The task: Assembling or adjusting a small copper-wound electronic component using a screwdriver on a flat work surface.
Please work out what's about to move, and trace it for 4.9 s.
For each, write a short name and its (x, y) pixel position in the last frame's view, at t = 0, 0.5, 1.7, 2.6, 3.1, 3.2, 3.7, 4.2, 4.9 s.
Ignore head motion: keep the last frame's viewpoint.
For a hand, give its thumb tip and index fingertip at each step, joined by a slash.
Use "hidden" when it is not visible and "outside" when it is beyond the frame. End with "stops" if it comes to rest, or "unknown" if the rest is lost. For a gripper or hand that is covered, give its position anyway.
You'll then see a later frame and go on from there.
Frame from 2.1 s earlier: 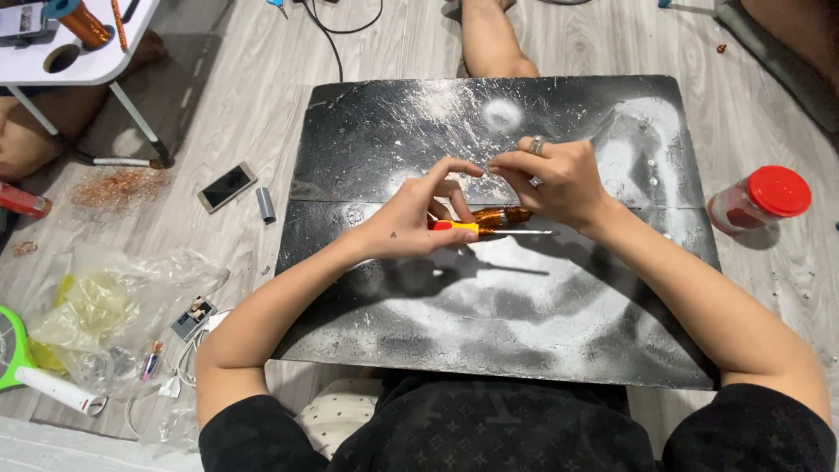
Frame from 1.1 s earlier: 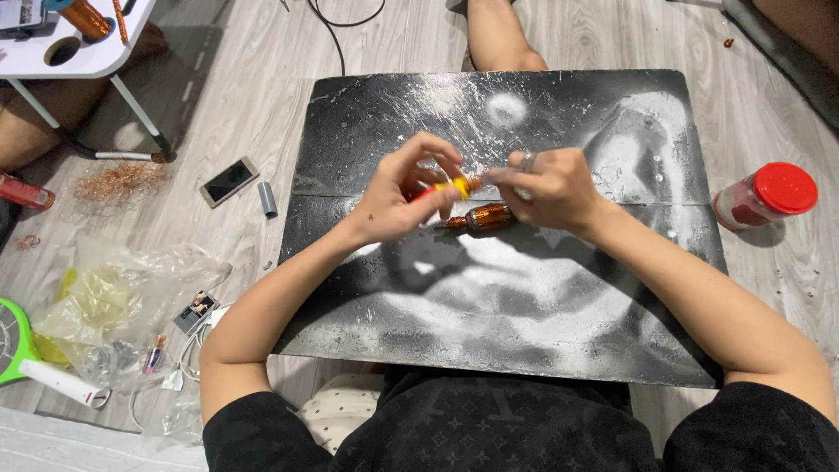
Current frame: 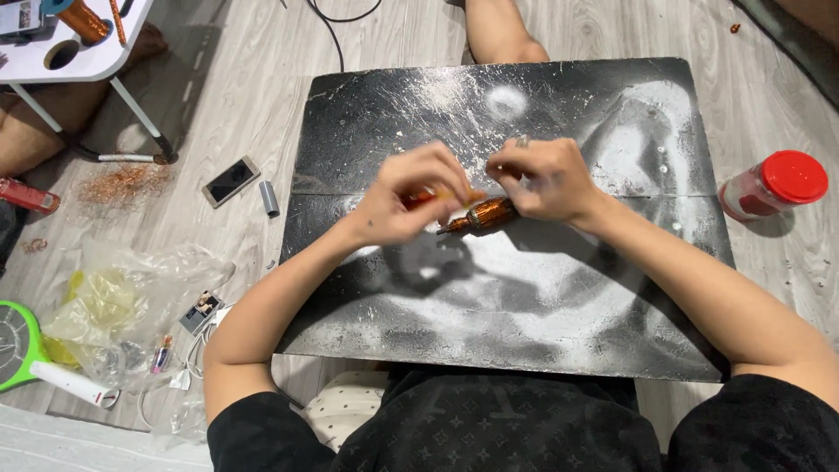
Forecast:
yellow and red screwdriver: (459, 194) (466, 212) (452, 167) (461, 219) (448, 170) (457, 165) (443, 178) (432, 148) (459, 195)
left hand: (462, 194)/(467, 187) (466, 212)/(466, 206) (449, 174)/(455, 172) (472, 226)/(478, 226) (452, 179)/(473, 157) (445, 174)/(469, 162) (436, 183)/(436, 184) (435, 152)/(443, 155) (460, 201)/(458, 191)
right hand: (499, 168)/(489, 173) (503, 158)/(515, 158) (491, 179)/(490, 187) (504, 150)/(500, 154) (496, 176)/(492, 175) (490, 185)/(486, 184) (515, 143)/(523, 147) (499, 180)/(488, 187) (512, 137)/(521, 146)

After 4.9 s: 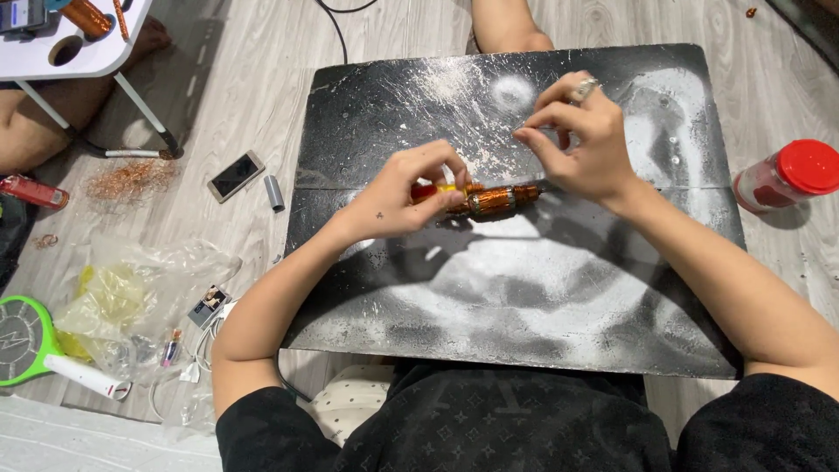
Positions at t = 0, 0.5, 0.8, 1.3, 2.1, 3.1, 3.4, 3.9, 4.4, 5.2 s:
yellow and red screwdriver: (461, 190) (437, 131) (430, 117) (436, 131) (436, 131) (435, 131) (436, 132) (437, 131) (441, 136) (469, 198)
thin copper wire strand: hidden hidden hidden (532, 106) (523, 116) (576, 86) (571, 97) (553, 77) (464, 166) (498, 154)
left hand: (462, 196)/(460, 187) (429, 137)/(421, 132) (429, 125)/(422, 116) (435, 144)/(427, 125) (437, 144)/(426, 123) (435, 146)/(427, 127) (436, 148)/(429, 127) (434, 138)/(428, 127) (426, 124)/(432, 126) (466, 182)/(467, 177)
right hand: (515, 130)/(525, 138) (510, 148)/(502, 131) (527, 132)/(514, 118) (535, 113)/(533, 100) (527, 112)/(524, 120) (594, 83)/(599, 87) (582, 92)/(584, 88) (564, 77)/(567, 78) (497, 159)/(488, 164) (501, 125)/(536, 90)

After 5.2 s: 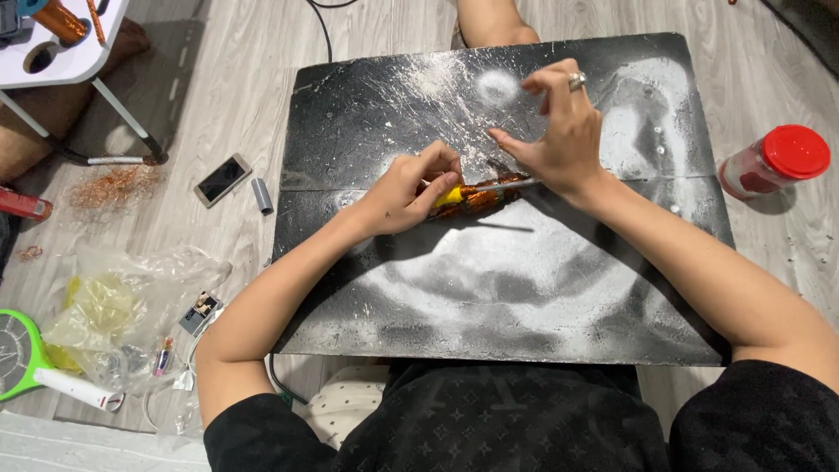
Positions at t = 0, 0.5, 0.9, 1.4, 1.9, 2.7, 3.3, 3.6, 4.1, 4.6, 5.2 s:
yellow and red screwdriver: (459, 194) (464, 202) (464, 202) (454, 187) (439, 158) (447, 191) (471, 238) (453, 195) (442, 164) (446, 166) (458, 199)
thin copper wire strand: (487, 149) (510, 140) (523, 131) (556, 96) (564, 61) hidden hidden hidden hidden hidden hidden
left hand: (455, 178)/(457, 173) (459, 181)/(463, 181) (458, 183)/(463, 182) (448, 171)/(451, 169) (436, 138)/(438, 143) (444, 167)/(456, 165) (470, 211)/(481, 215) (454, 171)/(464, 169) (439, 142)/(446, 141) (442, 143)/(447, 145) (462, 173)/(466, 177)
right hand: (490, 119)/(524, 83) (522, 151)/(479, 138) (531, 143)/(488, 118) (550, 110)/(548, 78) (561, 69)/(570, 52) (465, 181)/(468, 188) (487, 140)/(470, 112) (501, 154)/(485, 138) (491, 161)/(488, 166) (496, 182)/(494, 180) (499, 177)/(502, 180)

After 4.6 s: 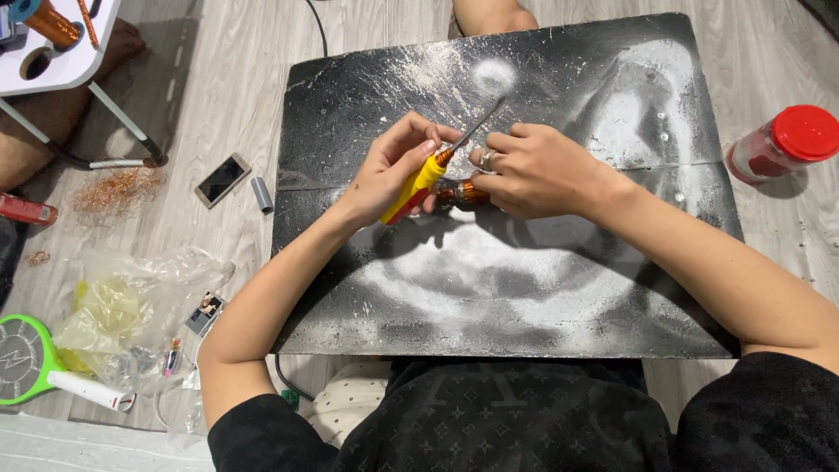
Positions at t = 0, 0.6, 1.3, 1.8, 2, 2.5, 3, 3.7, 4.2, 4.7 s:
yellow and red screwdriver: (438, 163) (452, 197) (457, 202) (451, 188) (450, 185) (454, 190) (447, 186) (447, 186) (441, 180) (436, 174)
left hand: (432, 140)/(438, 141) (454, 170)/(458, 173) (455, 177)/(459, 179) (447, 162)/(453, 165) (450, 163)/(453, 163) (453, 165)/(457, 166) (445, 153)/(451, 156) (446, 155)/(451, 156) (443, 151)/(449, 152) (439, 147)/(444, 149)
right hand: (490, 177)/(488, 175) (494, 171)/(497, 174) (494, 173)/(488, 176) (487, 158)/(476, 169) (491, 149)/(476, 158) (475, 146)/(479, 139) (472, 151)/(471, 145) (476, 141)/(474, 139) (468, 145)/(471, 140) (475, 141)/(471, 138)

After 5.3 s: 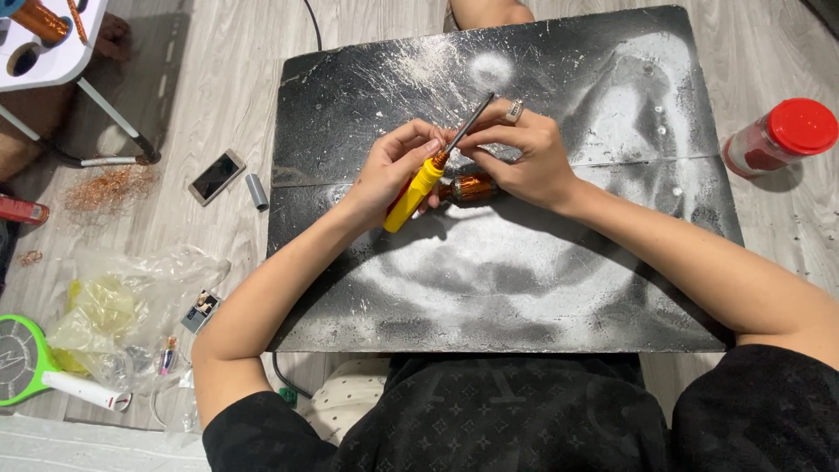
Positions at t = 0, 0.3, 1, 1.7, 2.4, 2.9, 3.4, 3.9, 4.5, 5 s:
yellow and red screwdriver: (433, 167) (430, 159) (442, 176) (451, 214) (458, 232) (456, 224) (452, 210) (414, 160) (395, 135) (415, 198)
copper-wound motor armature: (475, 187) (475, 187) (475, 187) (475, 187) (485, 203) (481, 198) (481, 198) (472, 192) stops
thin copper wire strand: hidden hidden hidden hidden hidden (455, 158) (468, 137) (536, 34) (476, 133) (473, 129)
left hand: (432, 142)/(439, 145) (426, 141)/(433, 141) (439, 152)/(448, 154) (456, 191)/(460, 189) (468, 211)/(468, 210) (463, 201)/(464, 201) (455, 183)/(461, 185) (420, 136)/(420, 139) (391, 110)/(399, 115) (430, 163)/(436, 164)
right hand: (468, 147)/(464, 147) (462, 148)/(460, 149) (480, 148)/(477, 140) (477, 138)/(469, 117) (465, 176)/(449, 140) (459, 168)/(456, 158) (470, 144)/(472, 140) (542, 52)/(543, 53) (488, 130)/(491, 136) (457, 163)/(463, 163)

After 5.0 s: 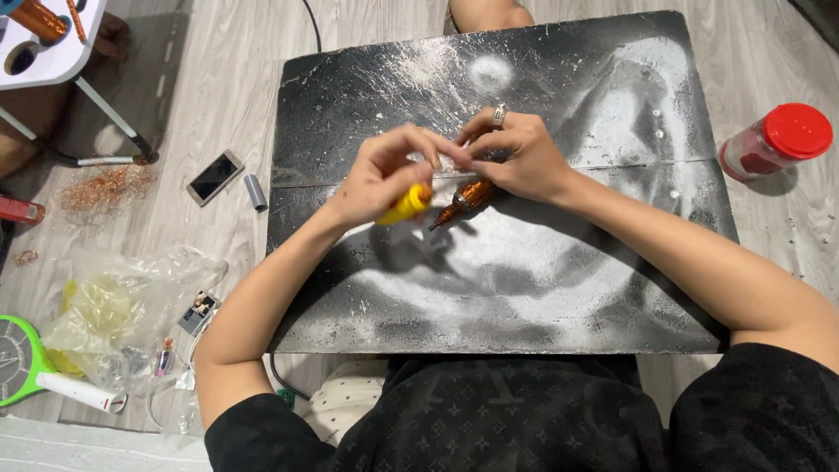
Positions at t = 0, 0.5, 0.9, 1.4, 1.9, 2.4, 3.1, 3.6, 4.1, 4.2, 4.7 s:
yellow and red screwdriver: (417, 197) (450, 210) (448, 215) (447, 218) (444, 207) (429, 199) (435, 224) (414, 182) (438, 245) (433, 240) (369, 129)
thin copper wire strand: (475, 130) (471, 127) (469, 130) (469, 140) (454, 151) (483, 112) (528, 52) (555, 35) (518, 64) (538, 40) hidden
left hand: (432, 162)/(438, 163) (457, 178)/(452, 143) (436, 154)/(464, 122) (455, 167)/(465, 142) (442, 164)/(446, 159) (430, 154)/(436, 148) (453, 192)/(455, 184) (414, 148)/(430, 129) (452, 207)/(469, 205) (445, 203)/(461, 204) (365, 106)/(382, 100)
right hand: (458, 163)/(464, 163) (483, 124)/(480, 122) (481, 128)/(477, 128) (476, 138)/(474, 135) (471, 150)/(471, 141) (496, 134)/(487, 113) (533, 65)/(531, 61) (560, 39)/(559, 42) (518, 80)/(517, 85) (541, 53)/(540, 59) outside/(622, 6)

